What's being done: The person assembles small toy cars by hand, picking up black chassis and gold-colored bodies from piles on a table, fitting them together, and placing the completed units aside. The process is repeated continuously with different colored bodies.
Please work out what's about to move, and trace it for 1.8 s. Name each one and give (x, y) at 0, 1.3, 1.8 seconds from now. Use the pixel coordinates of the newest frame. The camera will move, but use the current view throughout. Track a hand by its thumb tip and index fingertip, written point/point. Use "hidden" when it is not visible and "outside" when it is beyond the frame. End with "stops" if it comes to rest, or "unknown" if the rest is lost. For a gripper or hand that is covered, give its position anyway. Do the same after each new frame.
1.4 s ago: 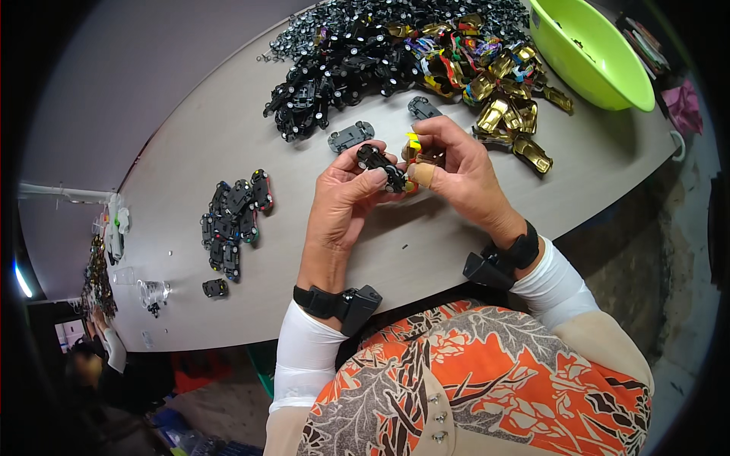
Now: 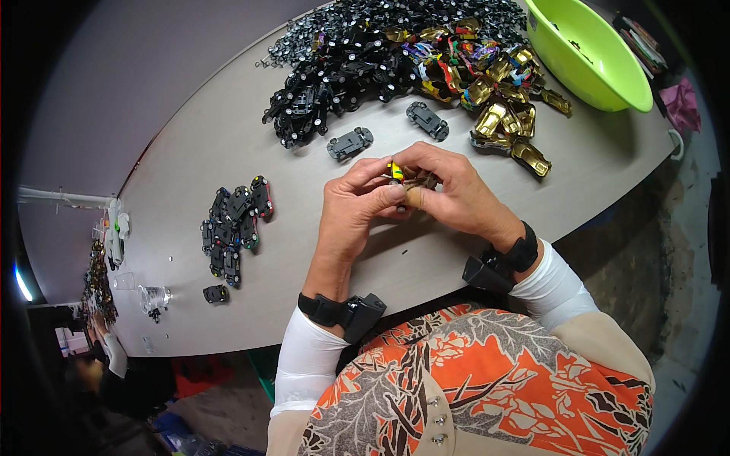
left hand: (400, 186)/(401, 160) (411, 204)/(406, 184) (413, 202)/(410, 197)
right hand: (409, 190)/(400, 170) (428, 188)/(426, 187) (419, 197)/(416, 195)

